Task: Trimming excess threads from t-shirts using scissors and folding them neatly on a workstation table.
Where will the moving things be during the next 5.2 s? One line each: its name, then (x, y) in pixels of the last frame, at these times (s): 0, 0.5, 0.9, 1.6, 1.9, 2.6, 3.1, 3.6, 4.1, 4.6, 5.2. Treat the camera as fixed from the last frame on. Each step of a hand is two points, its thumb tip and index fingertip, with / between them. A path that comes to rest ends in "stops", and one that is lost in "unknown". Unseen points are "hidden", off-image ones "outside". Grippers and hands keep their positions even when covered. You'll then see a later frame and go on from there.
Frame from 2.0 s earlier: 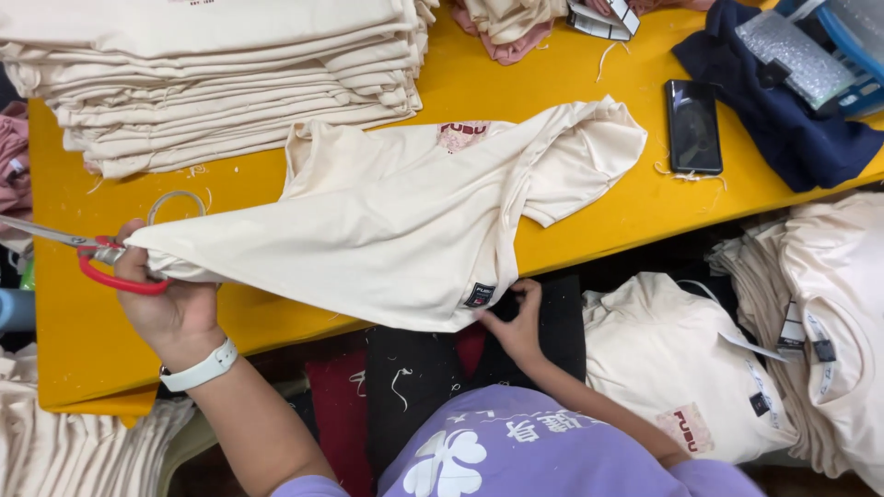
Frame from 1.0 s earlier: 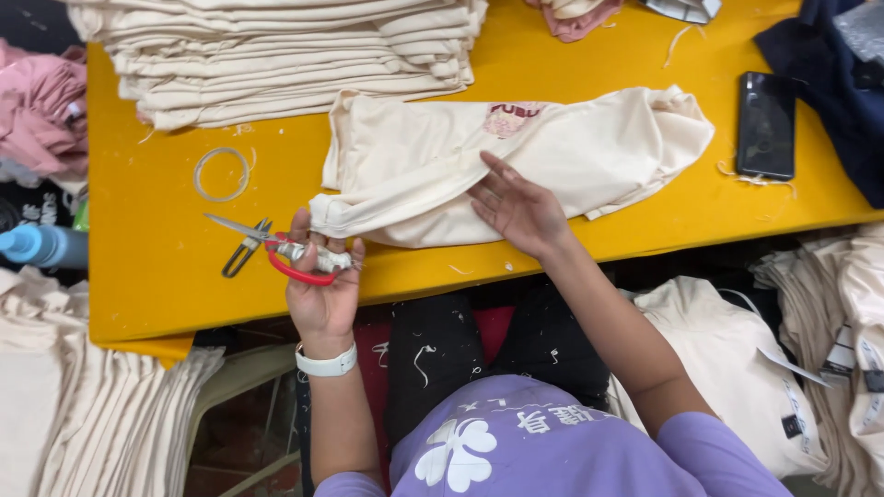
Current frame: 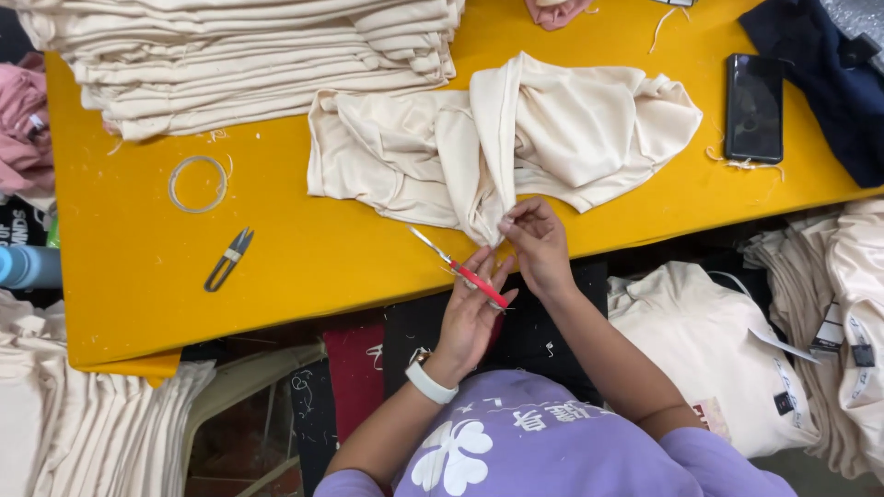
red-handled scissors: (459, 269) (469, 237) (449, 253) (419, 255) (429, 262) (436, 254) (465, 245) (439, 244) (454, 240) (441, 243) (438, 264)
left hand: (491, 282)/(487, 250) (512, 261)/(490, 247) (499, 252)/(479, 252) (478, 248)/(453, 251) (419, 281)/(412, 268) (447, 275)/(435, 265) (490, 269)/(476, 261) (485, 260)/(461, 254) (491, 241)/(470, 245) (481, 249)/(460, 246) (414, 290)/(421, 267)
right hand: (501, 226)/(515, 216) (520, 237)/(520, 204) (509, 251)/(511, 218) (500, 251)/(511, 211) (505, 248)/(517, 205) (498, 248)/(510, 206) (509, 239)/(507, 214) (516, 236)/(516, 208) (498, 251)/(511, 212) (502, 250)/(514, 209) (508, 248)/(516, 207)

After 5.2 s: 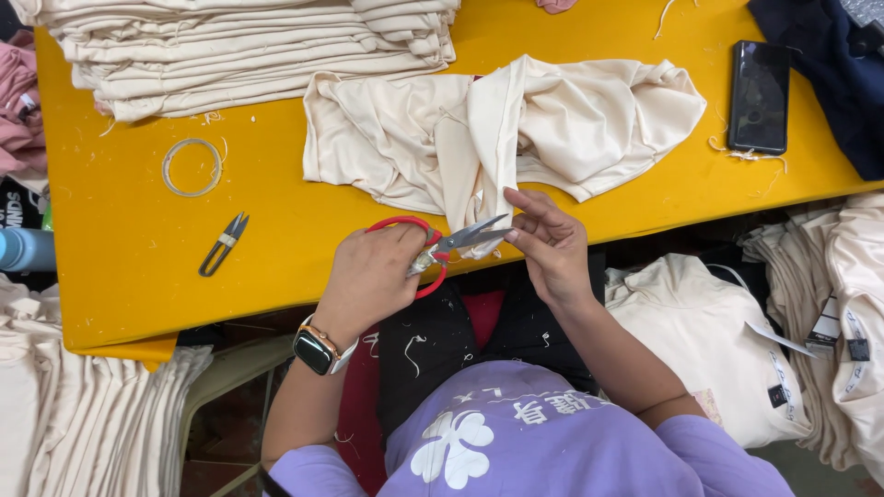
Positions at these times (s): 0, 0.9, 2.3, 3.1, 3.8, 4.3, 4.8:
red-handled scissors: (435, 250) (432, 246) (484, 220) (423, 251) (472, 247) (399, 224) (400, 231)
left hand: (411, 275)/(418, 252) (414, 276)/(418, 243) (482, 236)/(471, 227) (400, 271)/(410, 246) (487, 251)/(465, 237) (435, 217)/(441, 203) (440, 228)/(436, 217)
right hand: (507, 234)/(515, 192) (508, 229)/(519, 185) (496, 235)/(506, 202) (501, 234)/(514, 192) (507, 228)/(516, 188) (523, 211)/(519, 190) (517, 215)/(512, 224)

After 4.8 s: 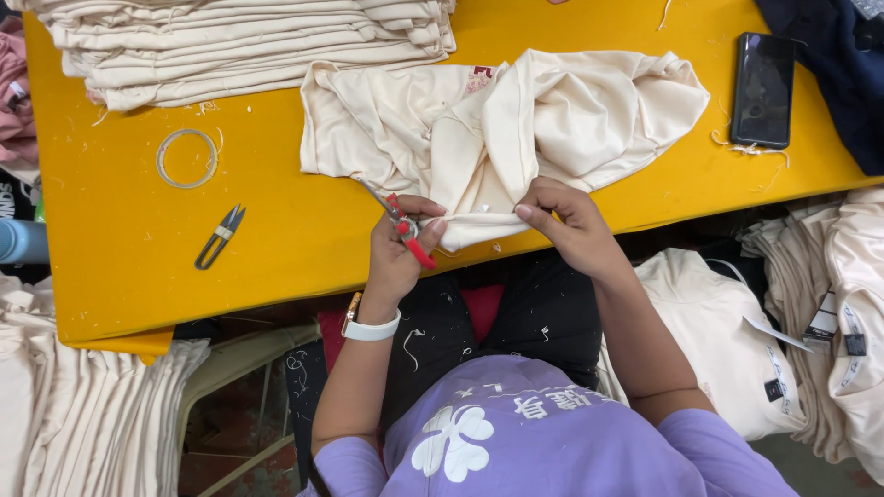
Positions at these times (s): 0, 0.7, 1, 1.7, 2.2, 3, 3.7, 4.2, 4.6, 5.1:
red-handled scissors: (401, 222) (458, 227) (479, 238) (448, 229) (420, 248) (419, 216) (409, 217) (441, 282) (464, 287) (424, 233)
left hand: (442, 219)/(438, 208) (496, 231)/(481, 229) (502, 238)/(493, 233) (491, 229)/(478, 225) (397, 260)/(404, 244) (465, 237)/(444, 214) (460, 234)/(450, 223) (482, 259)/(479, 254) (494, 268)/(490, 263) (481, 221)/(462, 224)
right hand: (520, 207)/(515, 215) (512, 212)/(518, 236) (511, 211)/(524, 237) (511, 210)/(518, 235) (518, 203)/(520, 224) (528, 202)/(530, 227) (517, 237)/(514, 241) (545, 215)/(550, 179) (511, 230)/(522, 198) (499, 244)/(513, 204)

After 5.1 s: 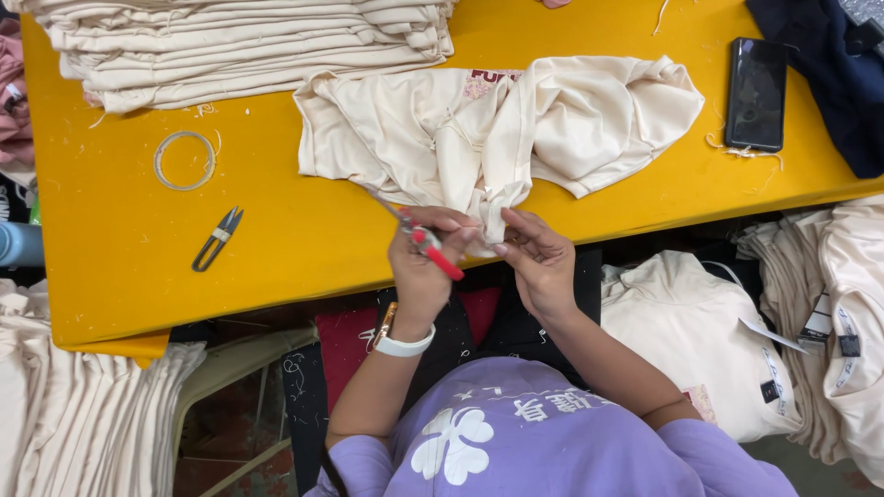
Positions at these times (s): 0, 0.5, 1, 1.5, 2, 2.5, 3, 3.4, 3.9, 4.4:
red-handled scissors: (420, 237) (437, 271) (443, 269) (447, 253) (457, 278) (457, 291) (477, 287) (486, 277) (490, 272) (490, 271)
left hand: (477, 226)/(457, 229) (423, 291)/(421, 280) (436, 288)/(431, 278) (493, 264)/(469, 254) (489, 290)/(474, 285) (474, 313)/(459, 306) (475, 312)/(466, 303) (481, 307)/(472, 296) (488, 304)/(478, 292) (489, 303)/(480, 291)
right hand: (495, 248)/(508, 208) (496, 241)/(514, 200) (494, 241)/(510, 205) (503, 263)/(509, 220) (502, 258)/(508, 220) (516, 261)/(525, 216) (520, 254)/(543, 208) (517, 253)/(537, 207) stops

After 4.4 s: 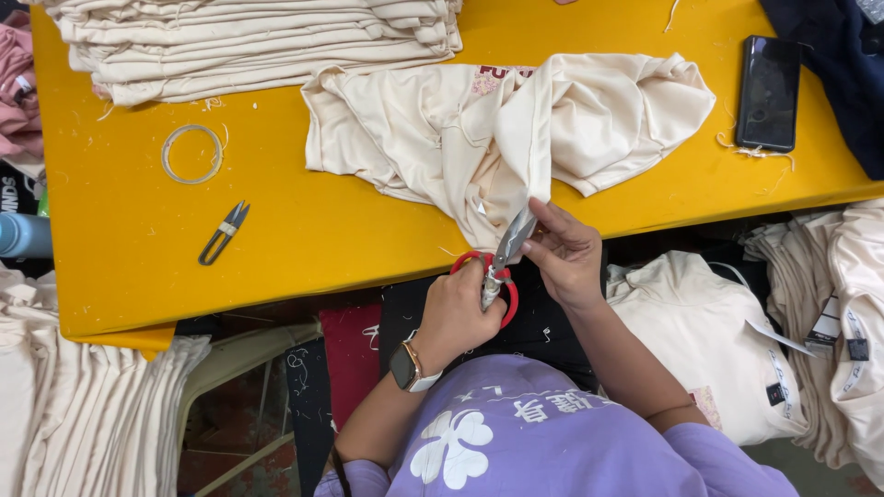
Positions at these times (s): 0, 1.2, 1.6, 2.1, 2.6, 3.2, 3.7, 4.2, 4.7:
right hand: (521, 246)/(538, 202) (517, 250)/(537, 201) (528, 245)/(546, 205) (533, 245)/(549, 205) (532, 246)/(550, 204) (534, 243)/(555, 200) stops

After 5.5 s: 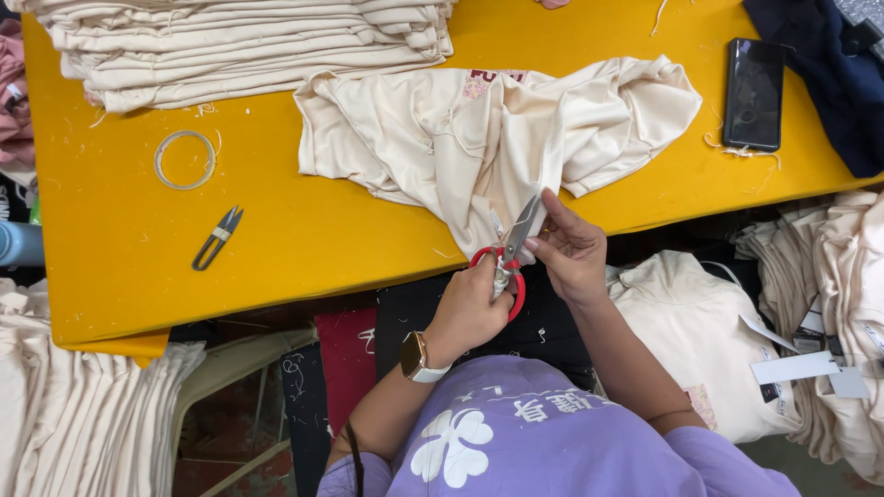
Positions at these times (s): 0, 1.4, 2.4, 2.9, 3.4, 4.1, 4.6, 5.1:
red-handled scissors: (506, 262) (510, 262) (504, 266) (469, 242) (459, 263) (418, 291) (392, 296) (380, 286)
left hand: (505, 295)/(498, 282) (506, 297)/(499, 283) (501, 295)/(499, 284) (506, 257)/(490, 240) (501, 288)/(480, 267) (432, 313)/(427, 295) (404, 314)/(406, 303) (398, 308)/(389, 289)
right hand: (525, 245)/(550, 194) (536, 239)/(558, 194) (537, 236)/(557, 194) (524, 257)/(530, 207) (545, 222)/(550, 159) (556, 192)/(569, 142) (533, 171)/(560, 158) (560, 192)/(573, 147)

